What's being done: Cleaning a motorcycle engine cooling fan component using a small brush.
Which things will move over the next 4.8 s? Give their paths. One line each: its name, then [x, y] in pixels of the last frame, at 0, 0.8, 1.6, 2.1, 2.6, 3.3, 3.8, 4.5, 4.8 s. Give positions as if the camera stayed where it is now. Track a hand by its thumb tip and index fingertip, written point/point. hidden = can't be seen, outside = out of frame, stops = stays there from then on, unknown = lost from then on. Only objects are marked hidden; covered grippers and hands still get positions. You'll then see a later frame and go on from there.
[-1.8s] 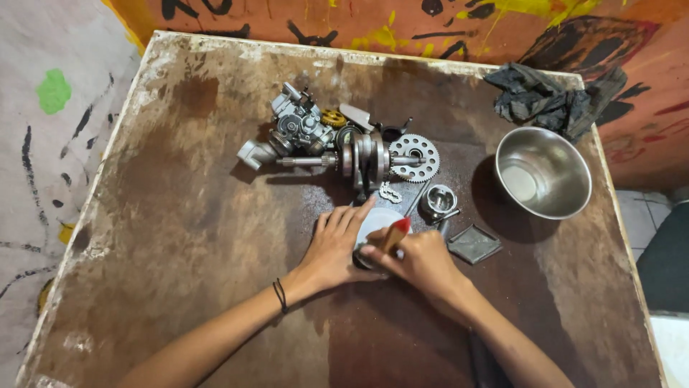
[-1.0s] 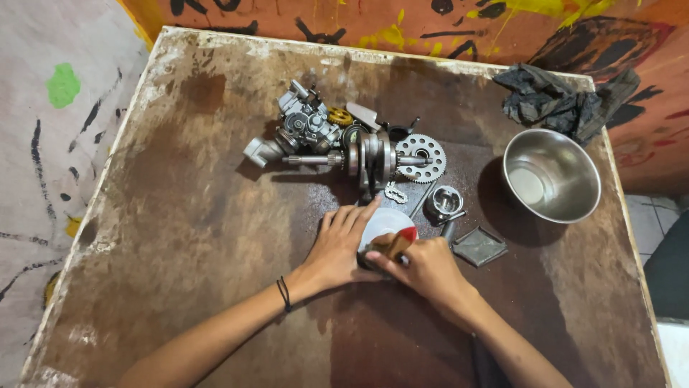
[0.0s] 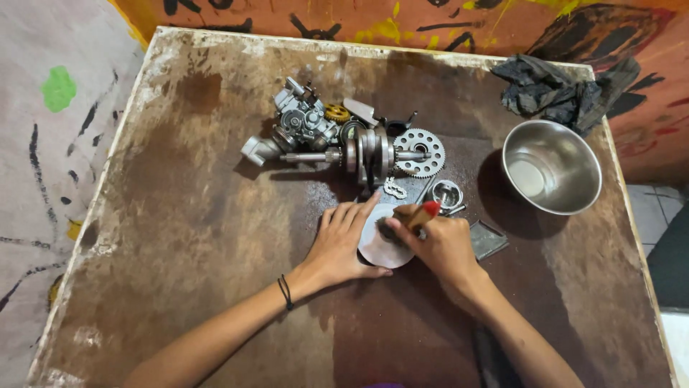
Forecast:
wooden brush with red tip: [412, 220] [422, 213] [405, 228] [403, 238] [427, 216] [424, 216] [410, 234] [402, 232] [400, 231]
right hand: [391, 224]/[397, 215] [398, 217]/[406, 207] [391, 235]/[389, 223] [383, 251]/[383, 238] [401, 229]/[404, 217] [399, 217]/[405, 204] [383, 241]/[386, 230] [381, 242]/[385, 232] [384, 240]/[391, 232]

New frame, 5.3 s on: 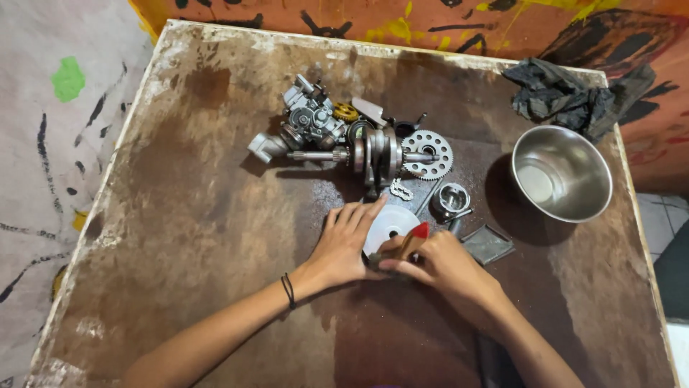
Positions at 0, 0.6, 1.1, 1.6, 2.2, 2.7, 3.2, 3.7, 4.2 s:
wooden brush with red tip: [402, 249] [431, 217] [423, 234] [434, 221] [443, 232] [431, 258] [430, 250] [407, 270] [404, 247]
right hand: [385, 269]/[384, 253] [407, 222]/[412, 207] [397, 245]/[397, 230] [412, 229]/[413, 214] [419, 240]/[414, 226] [406, 272]/[393, 260] [407, 253]/[394, 238] [389, 280]/[376, 257] [394, 252]/[391, 235]

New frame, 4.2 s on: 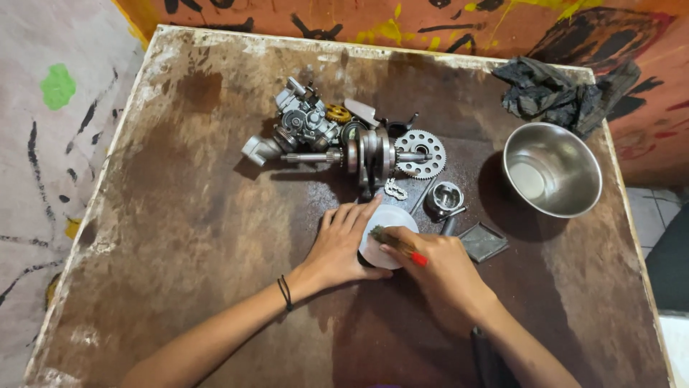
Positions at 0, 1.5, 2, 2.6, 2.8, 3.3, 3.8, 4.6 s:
wooden brush with red tip: [398, 246] [392, 266] [393, 258] [390, 265] [401, 250] [394, 264] stops
right hand: [389, 251]/[386, 234] [381, 275]/[372, 258] [383, 268]/[375, 256] [381, 279]/[373, 265] [395, 255]/[381, 233] [382, 277]/[373, 263] [390, 265]/[376, 241] [383, 272]/[376, 255]

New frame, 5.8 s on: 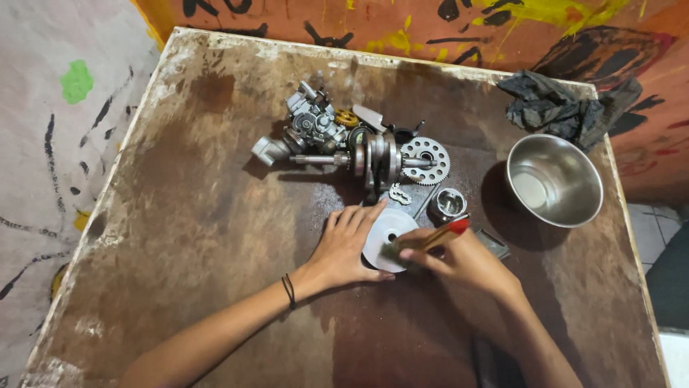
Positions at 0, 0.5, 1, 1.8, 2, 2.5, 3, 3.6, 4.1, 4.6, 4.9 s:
wooden brush with red tip: [430, 240] [437, 216] [436, 218] [445, 222] [450, 215] [453, 218] [443, 215] [441, 236] [614, 213] [588, 165] [577, 163]
round silver finned fan disc: [392, 239] [393, 240] [393, 241] [394, 240] [393, 241] [395, 240] [394, 239] [392, 241] [387, 231] [394, 256] [378, 266]
thin metal rod: [426, 202] [426, 202] [426, 202] [426, 202] [426, 202] [426, 202] [426, 202] [426, 202] [426, 202] [423, 225] [429, 241]
left hand: [392, 282]/[382, 199] [392, 282]/[382, 200] [392, 282]/[383, 200] [394, 282]/[384, 199] [393, 284]/[384, 202] [395, 282]/[385, 200] [394, 281]/[382, 200] [388, 280]/[383, 197] [381, 255]/[370, 184] [368, 268]/[394, 233] [362, 278]/[384, 279]
right hand: [408, 258]/[401, 240] [413, 228]/[416, 215] [410, 227]/[415, 217] [419, 236]/[420, 223] [425, 223]/[428, 212] [427, 235]/[426, 226] [419, 223]/[419, 209] [417, 252]/[411, 240] [552, 212]/[547, 196] [563, 164]/[570, 167] [552, 164]/[559, 166]

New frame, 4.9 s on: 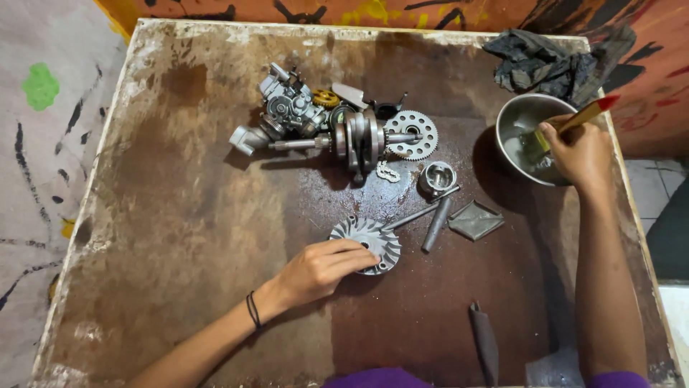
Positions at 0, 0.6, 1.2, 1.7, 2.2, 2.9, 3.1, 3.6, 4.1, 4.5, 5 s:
wooden brush with red tip: [568, 124] [591, 156] [471, 229] [381, 253] [400, 217] [380, 219] [384, 206] [380, 230] [385, 221] [376, 227] [395, 207]
round silver finned fan disc: [365, 246] [362, 245] [366, 250] [381, 231] [381, 227] [376, 218] [375, 222] stops
thin metal rod: [412, 217] [419, 196] stops
left hand: [351, 259]/[372, 258] [362, 288]/[369, 268] [369, 266]/[371, 195] [377, 276]/[371, 194] [380, 266]/[365, 187] [374, 255]/[361, 185] [373, 256]/[361, 185] [377, 264]/[362, 192] stops
right hand: [542, 127]/[550, 128] [537, 150]/[539, 134] [426, 236]/[419, 223] [372, 259]/[367, 238] [379, 228]/[376, 218] [369, 230]/[360, 220] [374, 210]/[365, 195] [370, 237]/[359, 222] [371, 220]/[367, 203] [372, 230]/[360, 210] [384, 217]/[378, 207]

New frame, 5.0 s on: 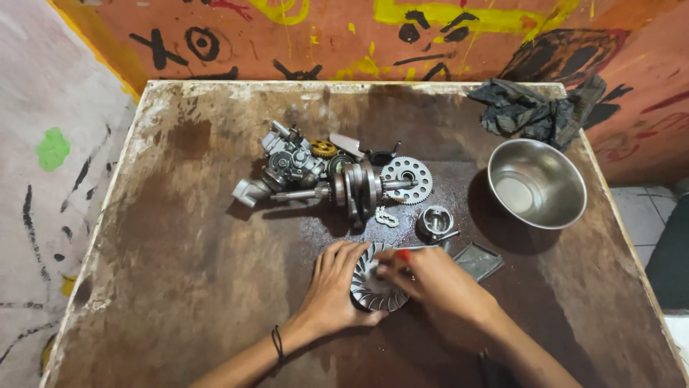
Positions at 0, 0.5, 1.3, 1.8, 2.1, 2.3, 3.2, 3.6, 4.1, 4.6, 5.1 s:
wooden brush with red tip: [394, 262] [377, 285] [391, 267] [378, 287] [381, 282] [394, 266] [383, 286] [388, 280] [388, 271] [384, 281] [389, 302]
right hand: [384, 272]/[377, 261] [371, 293]/[364, 273] [383, 280]/[374, 266] [369, 290]/[360, 273] [369, 287]/[363, 272] [383, 276]/[375, 262] [371, 298]/[362, 282] [375, 290]/[368, 279] [377, 276]/[370, 260] [372, 297]/[370, 291] [376, 311]/[360, 293]

